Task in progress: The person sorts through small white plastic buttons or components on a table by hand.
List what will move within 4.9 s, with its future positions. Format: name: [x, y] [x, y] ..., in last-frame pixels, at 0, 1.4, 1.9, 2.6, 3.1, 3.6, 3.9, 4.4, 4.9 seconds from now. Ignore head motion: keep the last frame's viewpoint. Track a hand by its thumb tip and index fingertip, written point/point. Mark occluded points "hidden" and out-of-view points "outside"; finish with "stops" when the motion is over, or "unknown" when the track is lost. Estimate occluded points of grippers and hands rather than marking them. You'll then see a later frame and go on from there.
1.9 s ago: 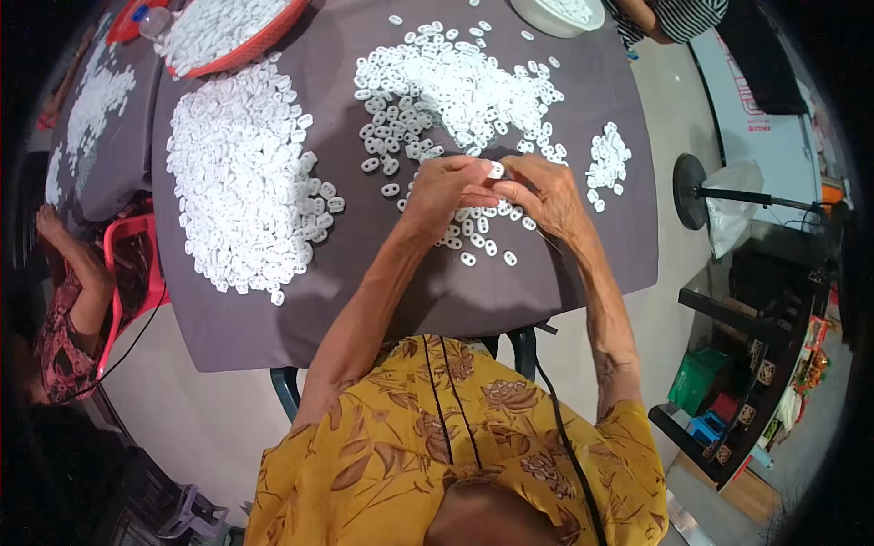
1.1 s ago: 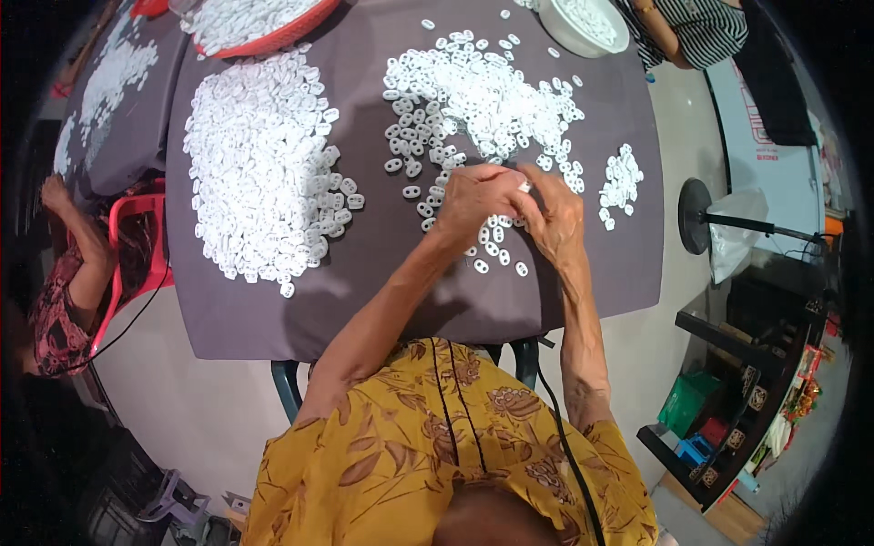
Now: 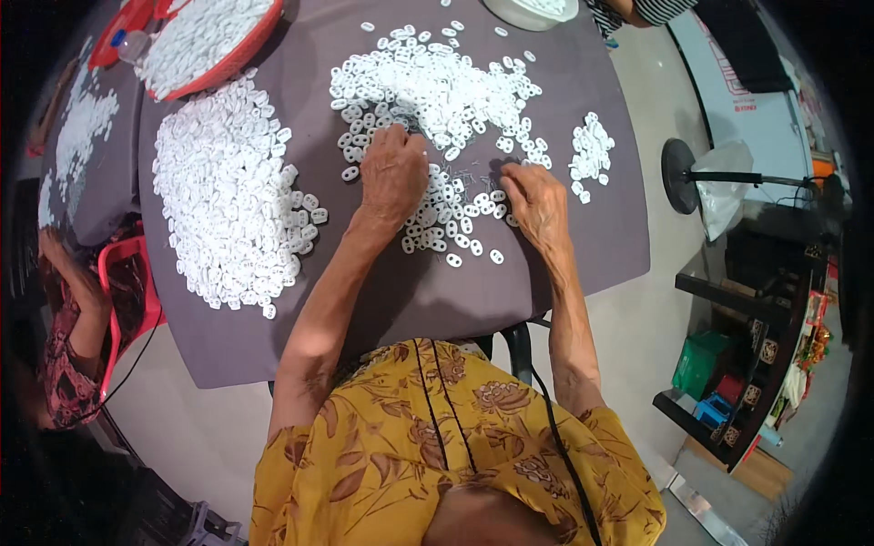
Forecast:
small white plastic insert: hidden hidden hidden hidden [453, 167] [472, 161] [485, 164] stops
left hand: [420, 156]/[416, 151] [461, 162]/[465, 159] [471, 162]/[473, 164] [472, 159]/[475, 159] [465, 144]/[470, 154] [472, 158]/[471, 144] [483, 160]/[482, 148] [485, 161]/[488, 150] [485, 164]/[487, 154]
right hand: [507, 179]/[509, 170] [491, 165]/[493, 163] [485, 165]/[488, 172] [485, 155]/[482, 159] [508, 159]/[507, 162] [502, 166]/[502, 165] [511, 167]/[507, 165] [511, 173]/[509, 170] [511, 172]/[509, 172]

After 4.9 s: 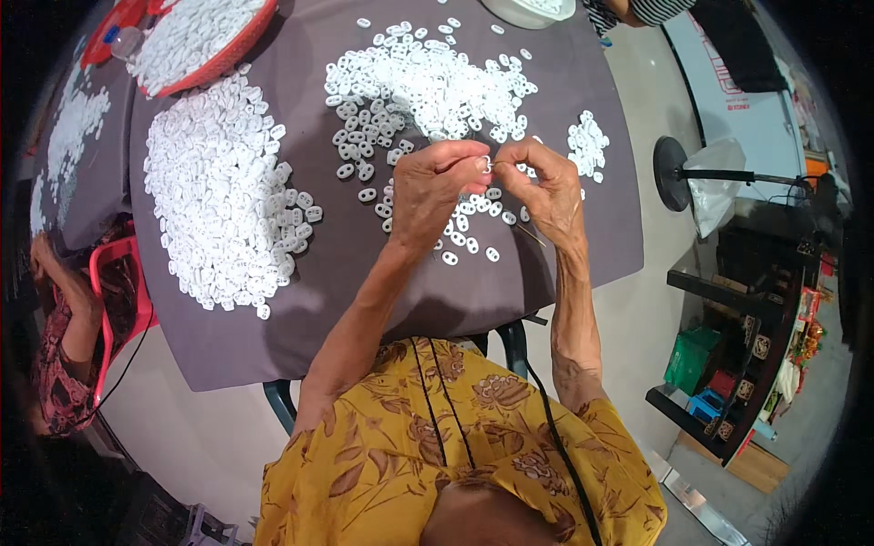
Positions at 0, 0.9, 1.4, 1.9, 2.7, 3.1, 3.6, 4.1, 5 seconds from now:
small white plastic insert: [485, 164] [484, 165] [477, 153] [473, 160] [456, 140] [467, 141] [482, 147] stops
left hand: [483, 161]/[484, 151] [481, 165]/[484, 153] [469, 151]/[469, 144] [469, 162]/[473, 159] [453, 142]/[460, 142] [466, 143]/[473, 145] [476, 148]/[484, 149] stops
right hand: [507, 169]/[506, 169] [502, 167]/[502, 168] [485, 165]/[486, 165] [482, 172]/[482, 174] [497, 138]/[504, 138] [503, 148]/[497, 127] [508, 155]/[502, 128] [505, 153]/[498, 129] [501, 156]/[493, 135]

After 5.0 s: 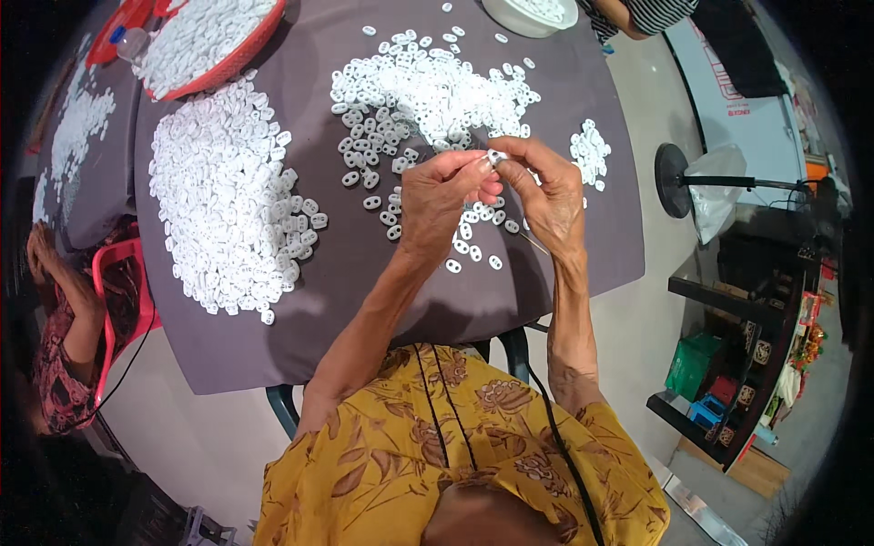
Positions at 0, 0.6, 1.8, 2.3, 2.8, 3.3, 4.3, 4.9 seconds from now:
white oval two-hole plastic shell: [497, 158] [494, 161] [493, 172] [495, 174] [492, 176] hidden hidden hidden
left hand: [484, 159]/[491, 159] [479, 156]/[487, 161] [485, 156]/[492, 168] [488, 159]/[494, 170] [482, 162]/[489, 171] [266, 189]/[264, 185] [478, 198]/[479, 209] [425, 161]/[425, 156]
right hand: [504, 165]/[496, 145] [485, 177]/[495, 147] [484, 183]/[498, 167] [488, 184]/[505, 177] [488, 187]/[501, 171] [496, 153]/[491, 143] [492, 203]/[495, 201] [502, 186]/[497, 181]

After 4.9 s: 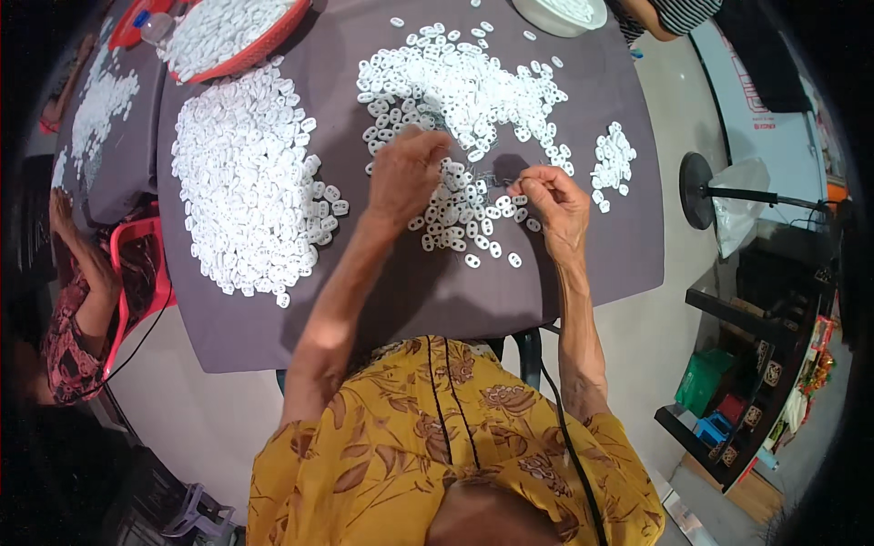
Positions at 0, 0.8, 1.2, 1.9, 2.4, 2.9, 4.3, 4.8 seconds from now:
small white plastic insert: hidden hidden hidden [507, 153] [514, 157] [521, 166] stops
left hand: [451, 154]/[451, 149] [436, 150]/[428, 145] [436, 147]/[428, 144] [503, 153]/[506, 147] [507, 164]/[513, 154] [519, 167]/[528, 165] stops
right hand: [526, 184]/[522, 178] [509, 199]/[506, 195] [511, 198]/[508, 194] [525, 164]/[520, 157] [531, 177]/[530, 172] [546, 166]/[540, 162] [539, 164]/[532, 158] [544, 168]/[541, 162]

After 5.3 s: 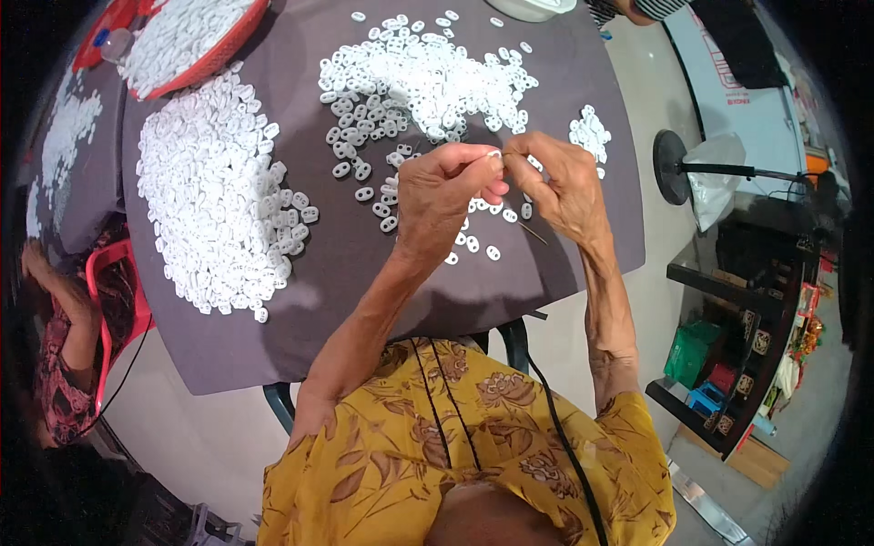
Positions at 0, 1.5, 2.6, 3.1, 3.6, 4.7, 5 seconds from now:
small white plastic insert: [494, 156] [465, 141] [477, 144] [476, 143] [492, 148] [483, 146] [485, 146]
white oval two-hole plastic shell: hidden [513, 158] [504, 142] [493, 137] [511, 137] [495, 141] [497, 145]
left hand: [492, 159]/[499, 155] [460, 142]/[466, 144] [473, 144]/[482, 145] [471, 140]/[479, 140] [489, 147]/[496, 149] [482, 147]/[486, 148] [483, 148]/[490, 146]
right hand: [514, 162]/[512, 159] [517, 167]/[518, 158] [512, 150]/[505, 128] [502, 146]/[503, 131] [521, 142]/[518, 126] [503, 151]/[500, 135] [505, 151]/[504, 139]

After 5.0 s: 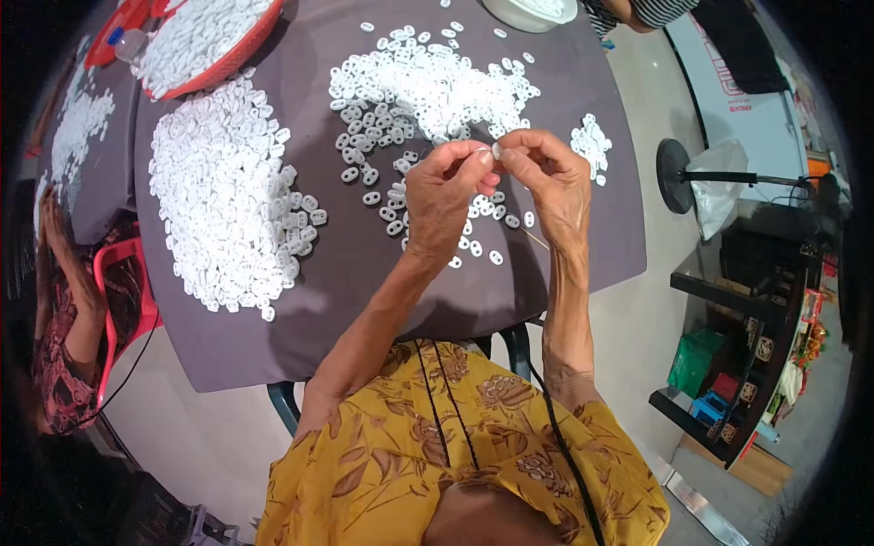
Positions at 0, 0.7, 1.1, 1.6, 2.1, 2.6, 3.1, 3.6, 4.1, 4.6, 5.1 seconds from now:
small white plastic insert: [486, 153] [490, 154] [490, 156] [483, 157] [485, 162] [489, 166] [490, 169] [492, 171] hidden hidden hidden
white oval two-hole plastic shell: [497, 152] [499, 153] [496, 156] [489, 157] [491, 164] [493, 168] [494, 171] [494, 172] [495, 175] [496, 181] [492, 172]
left hand: [484, 154]/[490, 153] [487, 157]/[493, 153] [485, 157]/[490, 155] [482, 155]/[489, 159] [479, 148]/[492, 165] [485, 157]/[493, 166] [486, 159]/[493, 171] stops
right hand: [505, 157]/[504, 146] [508, 161]/[503, 143] [506, 162]/[497, 148] [492, 171]/[491, 149] [489, 174]/[494, 150] [486, 180]/[495, 153] [483, 181]/[496, 158] [488, 181]/[497, 170] [487, 182]/[501, 177] [487, 185]/[506, 185] [486, 186]/[493, 166]

